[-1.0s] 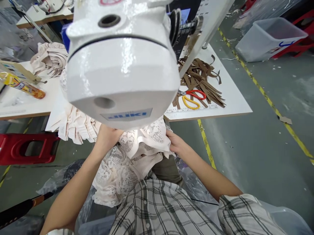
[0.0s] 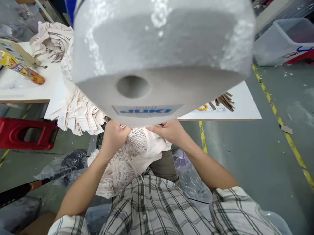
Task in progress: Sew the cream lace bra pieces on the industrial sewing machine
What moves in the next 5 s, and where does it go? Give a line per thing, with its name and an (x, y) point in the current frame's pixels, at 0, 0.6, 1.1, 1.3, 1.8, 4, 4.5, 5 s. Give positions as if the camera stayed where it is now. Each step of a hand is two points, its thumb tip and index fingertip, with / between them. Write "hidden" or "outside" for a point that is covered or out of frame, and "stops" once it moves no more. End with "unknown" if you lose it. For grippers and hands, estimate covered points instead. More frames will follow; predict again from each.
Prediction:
cream lace bra: (145, 140) (146, 138) (145, 137) (144, 137) (158, 139) (198, 139) stops
cream lace bra: hidden hidden hidden hidden hidden (145, 171) (189, 194) (170, 172)
left hand: (131, 125)/(120, 134) (122, 131)/(117, 124) (153, 152)/(149, 143) (138, 148)/(140, 139) (132, 159)/(131, 150) outside/(306, 224) (277, 189)/(235, 161) (157, 150)/(148, 151)
right hand: (145, 126)/(156, 132) (151, 126)/(157, 132) (160, 132)/(162, 138) (162, 134)/(161, 138) (184, 136)/(185, 133) unknown

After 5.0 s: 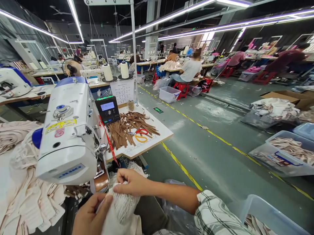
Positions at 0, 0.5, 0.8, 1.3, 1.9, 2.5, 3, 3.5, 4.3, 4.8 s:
cream lace bra: (123, 209) (99, 204) (98, 198) (97, 197) (107, 193) (126, 202) (105, 204) (97, 192) (100, 191) (106, 185)
left hand: (108, 194)/(107, 201) (94, 188)/(90, 196) (92, 186)/(80, 200) (89, 187)/(77, 201) (84, 190)/(83, 190) (120, 208)/(116, 220) (97, 195)/(90, 207) (91, 182)/(89, 179) (87, 179)/(84, 180) (89, 176)/(88, 171)
right hand: (112, 194)/(121, 183) (105, 182)/(111, 178) (102, 180)/(108, 174) (112, 201)/(105, 191) (127, 186)/(126, 187) (124, 209)/(116, 203) (108, 190)/(112, 191) (104, 179)/(108, 179) (119, 174)/(110, 181) (124, 171)/(122, 171)

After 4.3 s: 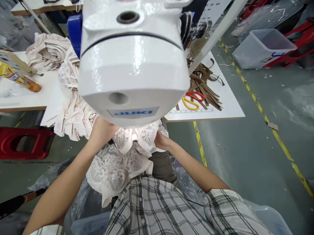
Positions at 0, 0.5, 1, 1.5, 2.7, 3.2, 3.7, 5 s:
cream lace bra: (137, 138) (145, 136) (154, 169) (138, 143) (141, 142) (153, 143) (147, 147) hidden
cream lace bra: (118, 170) (118, 170) (118, 170) (118, 170) (118, 170) (116, 173) (118, 202) (135, 144)
left hand: (124, 121)/(121, 120) (126, 119)/(125, 113) (152, 163)/(144, 160) (126, 127)/(121, 134) (130, 154)/(131, 141) (133, 158)/(132, 149) (116, 194)/(114, 199) (124, 131)/(113, 136)
right hand: (156, 130)/(141, 130) (161, 129)/(157, 127) (146, 162)/(145, 166) (140, 128)/(148, 133) (157, 136)/(157, 140) (179, 138)/(180, 137) (123, 217)/(128, 201) (143, 128)/(150, 133)

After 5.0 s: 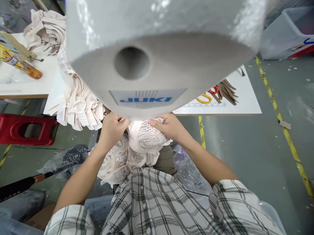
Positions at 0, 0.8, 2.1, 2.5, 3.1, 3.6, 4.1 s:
cream lace bra: (145, 139) (151, 150) (146, 135) (145, 133) (140, 132) (149, 130) (156, 167)
left hand: (127, 122)/(116, 127) (123, 119)/(118, 124) (135, 118)/(132, 113) (135, 117)/(131, 109) (128, 114)/(127, 112) (126, 114)/(126, 113) (154, 155)/(149, 148)

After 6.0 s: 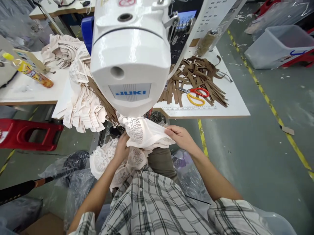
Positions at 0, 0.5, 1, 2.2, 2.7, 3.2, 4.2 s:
cream lace bra: (143, 133) (151, 139) (151, 139) hidden hidden hidden hidden
cream lace bra: (123, 163) (121, 159) (113, 177) (139, 132) (134, 120) (141, 124) (155, 155)
left hand: (130, 142)/(134, 134) (125, 158)/(122, 154) (108, 184)/(113, 178) (139, 130)/(131, 138) (130, 119)/(127, 123) (127, 122)/(114, 127) (168, 175)/(165, 158)
right hand: (165, 130)/(164, 135) (169, 134)/(170, 128) (125, 193)/(122, 178) (143, 129)/(151, 135) unknown

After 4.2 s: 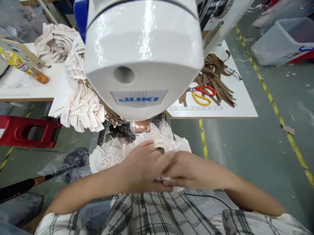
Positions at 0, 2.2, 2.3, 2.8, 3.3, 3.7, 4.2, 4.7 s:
cream lace bra: (159, 163) (147, 132) (149, 132) (148, 150) (143, 136) (141, 135) (144, 135) (149, 137)
left hand: (173, 184)/(169, 165) (126, 120)/(124, 119) (122, 120)/(121, 117) (143, 141)/(136, 147) (129, 119)/(131, 117) (123, 123)/(119, 116) (143, 149)/(132, 135) (125, 141)/(125, 130)
right hand: (164, 175)/(166, 179) (167, 125)/(163, 122) (173, 121)/(169, 120) (146, 141)/(146, 145) (143, 121)/(157, 126) (149, 124)/(159, 130) (160, 130)/(169, 138) (180, 133)/(186, 141)

